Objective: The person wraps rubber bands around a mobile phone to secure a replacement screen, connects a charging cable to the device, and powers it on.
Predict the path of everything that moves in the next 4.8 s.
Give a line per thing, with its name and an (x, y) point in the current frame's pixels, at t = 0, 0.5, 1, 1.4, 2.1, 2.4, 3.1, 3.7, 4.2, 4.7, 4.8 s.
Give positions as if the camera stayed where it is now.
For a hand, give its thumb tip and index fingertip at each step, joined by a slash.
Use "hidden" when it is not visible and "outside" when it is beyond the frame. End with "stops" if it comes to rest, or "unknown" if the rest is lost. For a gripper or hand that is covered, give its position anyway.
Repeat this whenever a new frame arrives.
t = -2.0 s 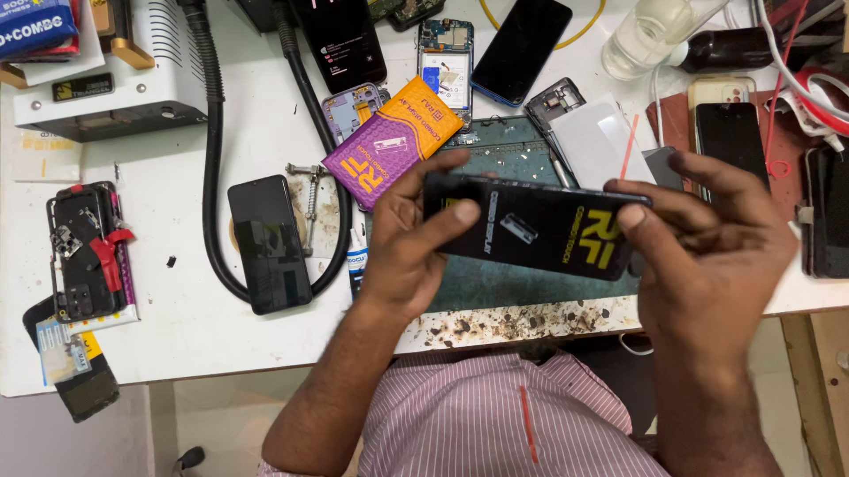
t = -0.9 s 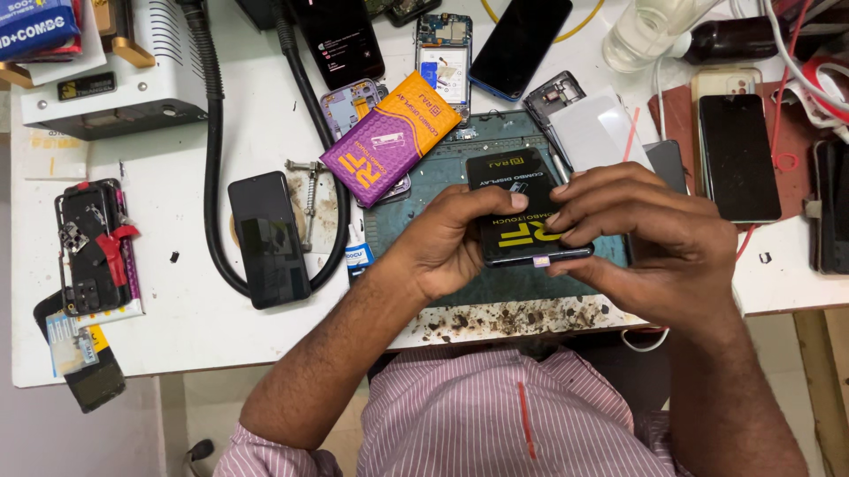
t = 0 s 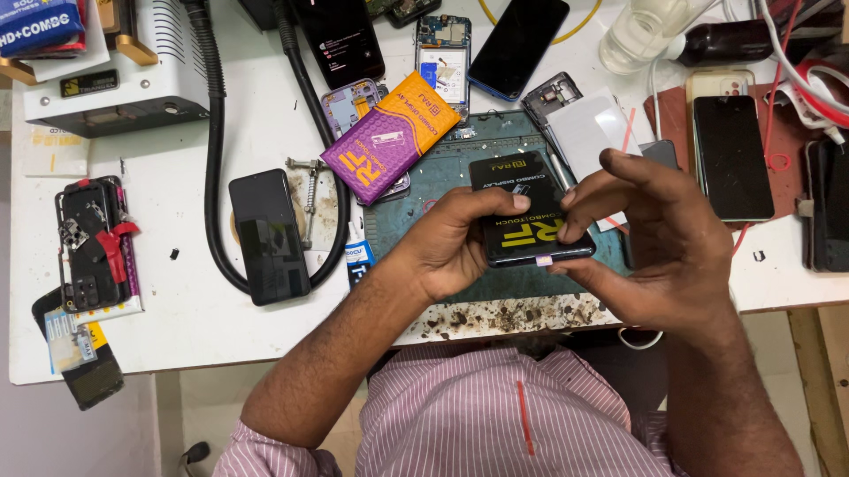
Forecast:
black phone with yellow RF screen film: (527, 208) (527, 210) (531, 212) (531, 213) (526, 212) (522, 208) (490, 176) (492, 179) (488, 180) (471, 174) (473, 179)
left hand: (514, 199)/(531, 208) (517, 202)/(534, 210) (524, 202)/(534, 204) (522, 202)/(534, 208) (526, 204)/(538, 205) (524, 203)/(532, 198) (467, 178)/(508, 176) (424, 174)/(509, 170) (413, 179)/(502, 167) (485, 184)/(491, 184) (484, 185)/(488, 186)
right hand: (558, 274)/(607, 159) (562, 272)/(621, 159) (535, 269)/(569, 166) (538, 271)/(573, 160) (528, 272)/(552, 180) (530, 270)/(557, 185) (556, 248)/(617, 170) (560, 251)/(571, 161) (548, 253)/(548, 156) (484, 283)/(498, 189) (488, 286)/(492, 210)

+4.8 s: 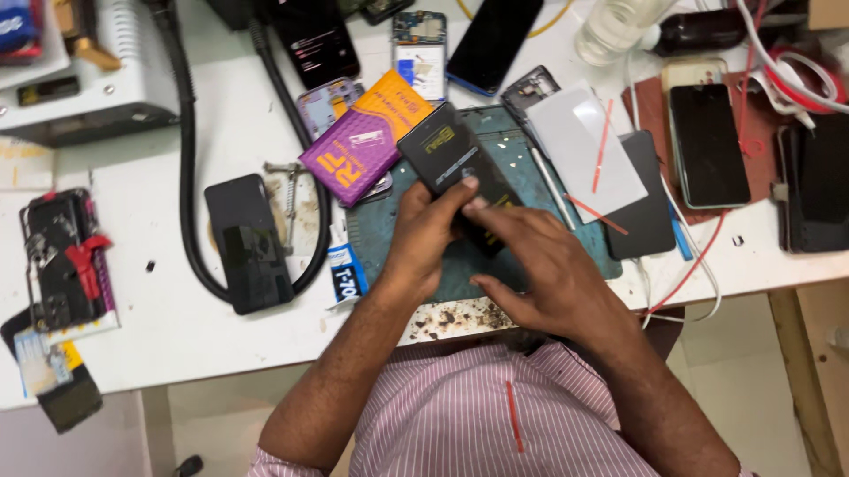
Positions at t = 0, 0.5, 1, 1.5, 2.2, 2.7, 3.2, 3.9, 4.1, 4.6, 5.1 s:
black phone with yellow RF screen film: (459, 175) (463, 204) (441, 202) (347, 194) (334, 201) (363, 215) (431, 204) (438, 198) (445, 197) (454, 190) (466, 183)
white rectangular sheet: (585, 151) (585, 151) (591, 138) (664, 96) (718, 137) stops
red rubber band: (417, 208) (417, 208) (417, 208) (417, 208) (417, 208) (422, 208) (465, 200) (460, 203) (464, 201) (485, 209) (536, 234)
red rubber band: (417, 208) (417, 208) (417, 208) (417, 208) (417, 208) (423, 208) (467, 201) (510, 194) (509, 191) (508, 178) hidden
left hand: (471, 180)/(475, 181) (462, 206)/(465, 197) (437, 204)/(434, 175) (345, 198)/(337, 171) (334, 204)/(275, 161) (367, 224)/(370, 204) (452, 229)/(443, 206) (457, 211)/(453, 206) (460, 211)/(454, 206) (465, 206)/(460, 203) (482, 203)/(477, 190)
right hand: (478, 283)/(479, 207) (595, 186)/(613, 167) (585, 174)/(646, 98) (695, 106)/(708, 76) (472, 203)/(473, 176) (432, 205)/(441, 197) (478, 206)/(475, 182) (518, 193)/(509, 177) (491, 216)/(488, 187) (511, 231)/(503, 220) (537, 209)/(506, 184)

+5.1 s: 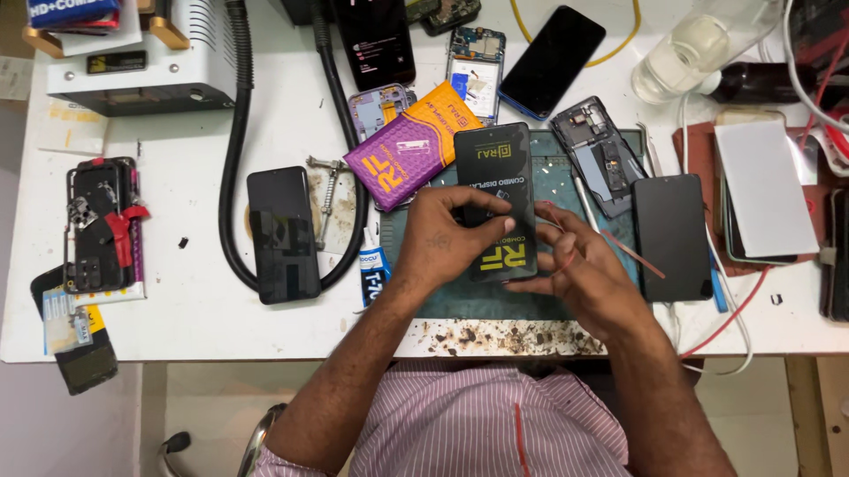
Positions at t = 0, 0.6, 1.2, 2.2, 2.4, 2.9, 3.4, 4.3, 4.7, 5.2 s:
black phone with yellow RF screen film: (496, 201) (518, 243) (520, 247) (480, 214) (493, 218) (526, 230) (503, 184) (510, 189) (549, 220) (555, 245)
red rubber band: (564, 261) (549, 256) (545, 246) (496, 190) (510, 192) (550, 197) (522, 166) (516, 171) (552, 202) (537, 231)
red rubber band: hidden hidden hidden (535, 215) (512, 228) (538, 256) (561, 258) (605, 262) (592, 250) (608, 228)
left hand: (511, 223)/(507, 209) (519, 269)/(520, 256) (521, 276)/(526, 261) (505, 237)/(497, 218) (515, 238)/(511, 228) (534, 264)/(530, 250) (501, 196)/(426, 137) (502, 204)/(483, 182) (520, 253)/(506, 196) (552, 262)/(552, 222)
right hand: (567, 236)/(535, 206) (553, 213)/(547, 191) (564, 219)/(557, 202) (548, 208)/(551, 209) (529, 225)/(530, 223) (517, 275)/(539, 222) (569, 269)/(542, 235) (634, 267)/(579, 224) (605, 235)/(591, 220) (585, 242)/(610, 203)

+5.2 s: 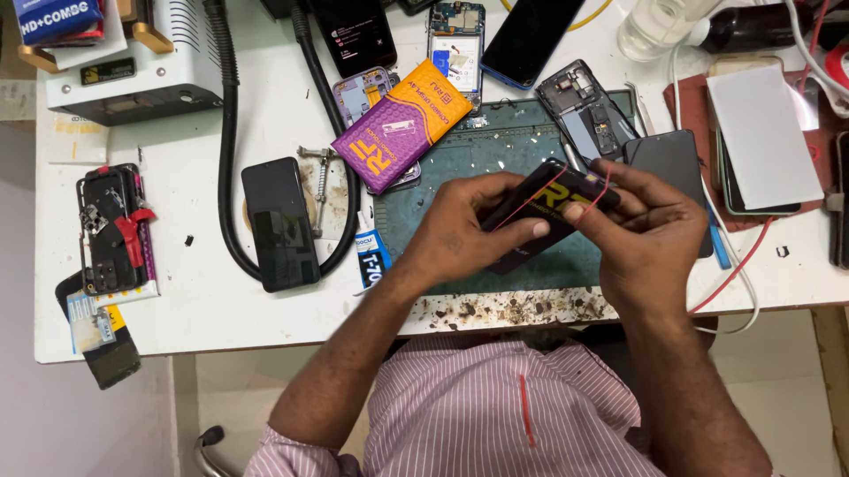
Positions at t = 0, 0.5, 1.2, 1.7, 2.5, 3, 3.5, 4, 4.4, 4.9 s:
black phone with yellow RF screen film: (547, 213) (542, 212) (536, 213) (531, 199) (492, 183) (510, 185) (384, 176) (462, 209) (466, 207) (486, 203)
white rectangular sheet: (764, 138) (764, 138) (764, 138) (764, 138) (764, 138) (764, 138) (764, 138) (764, 138) (764, 138) (788, 133)
red rubber band: (528, 201) (519, 202) (511, 200) (504, 181) (468, 180) (487, 181) (464, 198) (443, 214) (446, 205) (464, 203)
red rubber band: (600, 192) (593, 191) (576, 199) (559, 194) hidden hidden hidden hidden hidden hidden
left hand: (543, 231)/(543, 191) (540, 227)/(532, 207) (535, 221)/(530, 201) (534, 198)/(530, 188) (498, 180)/(491, 166) (514, 179)/(509, 162) (376, 169)/(370, 156) (464, 199)/(462, 183) (470, 196)/(468, 180) (486, 191)/(485, 175)
right hand: (576, 208)/(601, 167) (568, 214)/(590, 164) (550, 221)/(568, 177) (540, 242)/(525, 240) (679, 192)/(687, 183) (650, 182)/(651, 167) (703, 152)/(698, 156) (592, 156)/(584, 193) (575, 199)/(580, 192) (765, 176)/(830, 159)

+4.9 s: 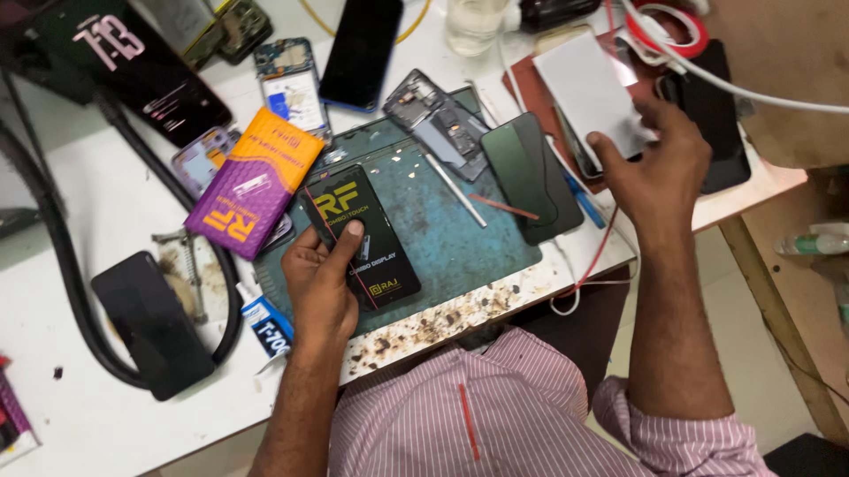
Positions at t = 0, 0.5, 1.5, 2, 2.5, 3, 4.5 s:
black phone with yellow RF screen film: (361, 238) (366, 232) (388, 232) (384, 236) (375, 237) (371, 230) (358, 218)
white rectangular sheet: (593, 98) (665, 86) (565, 116) stops
red rubber band: (338, 245) (343, 237) (367, 232) (362, 234) (351, 239) hidden (330, 194)
red rubber band: hidden hidden hidden hidden (597, 47) (598, 43) (390, 219)
left hand: (356, 227)/(352, 212) (361, 222)/(356, 205) (388, 223)/(385, 205) (383, 227)/(379, 208) (374, 229)/(371, 210) (369, 221)/(310, 178) (374, 219)/(369, 213)
right hand: (592, 139)/(633, 111) (701, 110)/(739, 83) (648, 109)/(647, 92) (634, 66)/(639, 60) (604, 49)/(608, 41) (603, 49)/(620, 49) (436, 226)/(429, 229)

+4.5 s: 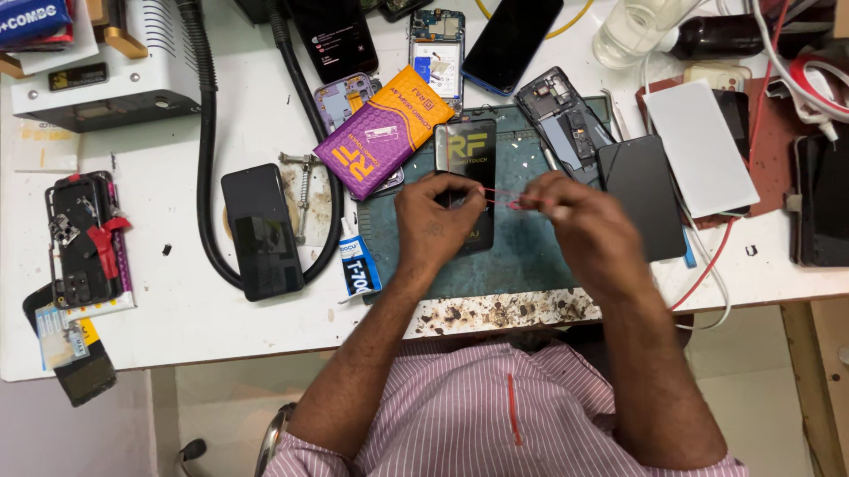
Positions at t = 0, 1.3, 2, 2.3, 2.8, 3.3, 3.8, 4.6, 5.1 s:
black phone with yellow RF screen film: (464, 187) (508, 219) (523, 241) (510, 234) (435, 201) (489, 221) (510, 239) (542, 220) (527, 188)
red rubber band: (446, 156) (486, 203) (503, 223) (489, 217) (412, 196) (471, 193) hidden hidden (516, 182)
red rubber band: (501, 196) (537, 238) (545, 243) (532, 237) (458, 199) (511, 187) hidden hidden (550, 184)
red rubber band: (516, 207) hidden hidden hidden (524, 208) (499, 216) (525, 254) (569, 236) (596, 177)
left hand: (480, 192)/(475, 185) (521, 229)/(524, 208) (530, 260)/(533, 243) (519, 247)/(520, 229) (448, 203)/(447, 186) (508, 232)/(503, 216) (524, 240)/(524, 213) (513, 239)/(541, 196) (516, 198)/(508, 156)
right hand: (552, 215)/(548, 216) (524, 219)/(512, 180) (537, 223)/(536, 188) (577, 190)/(545, 200) (531, 203)/(537, 200) (516, 212)/(519, 209) (531, 245)/(529, 230) (559, 274)/(558, 200) (696, 180)/(659, 191)

